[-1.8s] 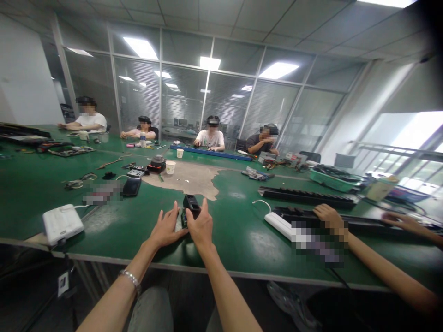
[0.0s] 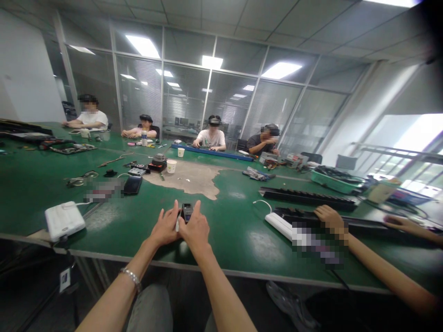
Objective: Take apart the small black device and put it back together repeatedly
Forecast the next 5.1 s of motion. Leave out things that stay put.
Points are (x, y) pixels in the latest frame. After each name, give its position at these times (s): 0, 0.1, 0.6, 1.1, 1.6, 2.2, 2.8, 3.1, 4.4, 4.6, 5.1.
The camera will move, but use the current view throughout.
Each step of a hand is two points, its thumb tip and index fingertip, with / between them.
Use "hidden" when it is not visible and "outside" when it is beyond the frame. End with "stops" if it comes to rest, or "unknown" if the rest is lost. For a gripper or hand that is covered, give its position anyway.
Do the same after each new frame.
black device cover shell: (187, 214) (187, 212) (206, 206) (211, 217) (204, 206) (188, 210) (187, 213) (187, 213) (213, 216) stops
right hand: (184, 218)/(201, 202) (185, 218)/(202, 203) (205, 211)/(223, 199) (208, 222)/(226, 211) (203, 210)/(219, 199) (185, 210)/(203, 196) (183, 218)/(202, 203) (182, 218)/(201, 203) (212, 221)/(230, 211) (211, 223)/(229, 212) (210, 225)/(226, 212)

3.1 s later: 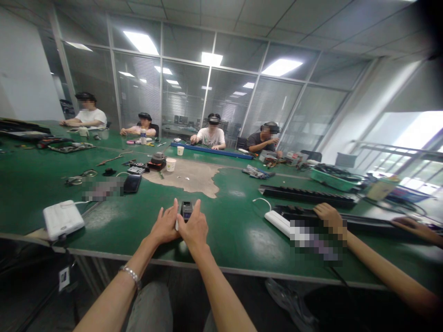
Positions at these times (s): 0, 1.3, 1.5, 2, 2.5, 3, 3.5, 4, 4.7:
black device cover shell: (187, 211) (213, 214) (212, 217) (211, 216) (199, 206) (187, 206) (185, 212) (186, 211) (193, 203)
right hand: (182, 216)/(201, 202) (212, 219)/(230, 209) (211, 222)/(229, 211) (210, 223)/(226, 211) (200, 208)/(216, 199) (185, 207)/(203, 194) (182, 220)/(199, 204) (183, 216)/(201, 202) (193, 205)/(212, 195)

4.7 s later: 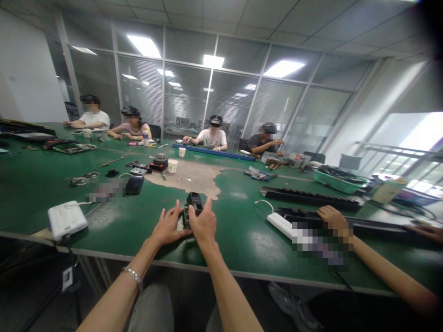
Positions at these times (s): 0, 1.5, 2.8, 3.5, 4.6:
black device cover shell: (195, 205) (204, 208) (188, 212) (189, 212) (215, 218)
right hand: (194, 207)/(213, 196) (205, 211)/(220, 202) (184, 217)/(202, 203) (186, 216)/(204, 204) (212, 222)/(231, 213)

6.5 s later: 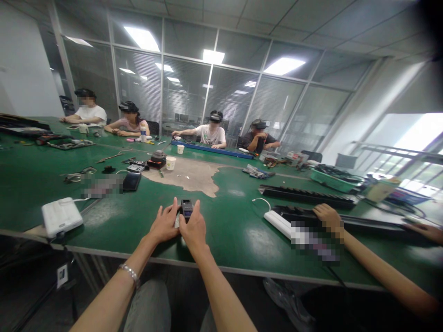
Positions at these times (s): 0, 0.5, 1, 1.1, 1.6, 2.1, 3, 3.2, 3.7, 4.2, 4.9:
black device cover shell: (186, 210) (187, 209) (208, 208) (209, 214) (210, 216) (208, 210) (187, 205) (186, 208) (187, 208) (188, 204) (209, 214)
right hand: (184, 215)/(200, 201) (184, 214)/(201, 201) (207, 213)/(224, 202) (209, 217)/(226, 207) (208, 221)/(226, 209) (207, 214)/(224, 204) (184, 210)/(203, 195) (184, 215)/(202, 200) (184, 214)/(201, 201) (186, 209)/(204, 198) (208, 218)/(226, 208)

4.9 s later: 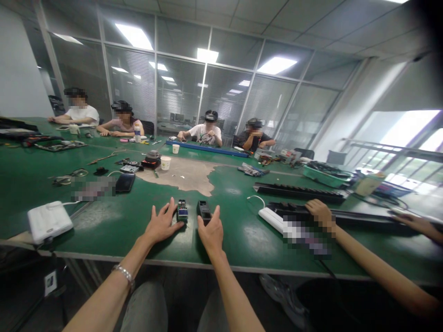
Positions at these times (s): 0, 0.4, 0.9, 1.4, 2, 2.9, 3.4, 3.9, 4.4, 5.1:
black device cover shell: (204, 213) (204, 213) (191, 202) (182, 204) (181, 209) (203, 208) (205, 213) (203, 207) (185, 201) (183, 207)
left hand: (183, 222)/(176, 199) (182, 222)/(175, 198) (181, 221)/(174, 198) (180, 225)/(174, 202) (174, 224)/(175, 206) (184, 223)/(178, 205) (184, 222)/(179, 207) (184, 225)/(180, 207) (181, 223)/(182, 211) (176, 226)/(178, 207)
right hand: (203, 217)/(221, 207) (202, 219)/(220, 208) (192, 203)/(208, 194) (181, 207)/(199, 194) (177, 216)/(196, 201) (201, 212)/(219, 201) (202, 218)/(220, 206) (202, 210)/(219, 200) (183, 203)/(202, 191) (180, 214)/(200, 199)

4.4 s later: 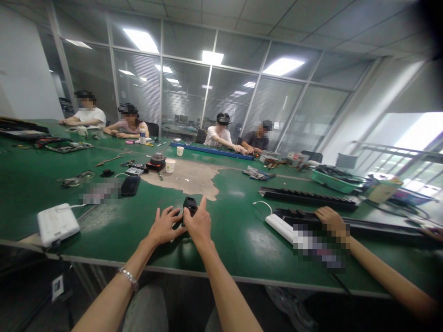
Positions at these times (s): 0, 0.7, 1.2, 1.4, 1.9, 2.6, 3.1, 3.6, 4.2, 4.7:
black device cover shell: (190, 207) (188, 213) (188, 214) (194, 205) (205, 217) (206, 218) (194, 207) (189, 211) stops
right hand: (188, 210)/(207, 197) (184, 220)/(205, 205) (186, 218)/(205, 206) (193, 210)/(212, 199) (204, 222)/(222, 212) (204, 224)/(220, 212) (195, 207)/(211, 198) (187, 216)/(205, 202) (185, 219)/(204, 204) (185, 221)/(204, 207)

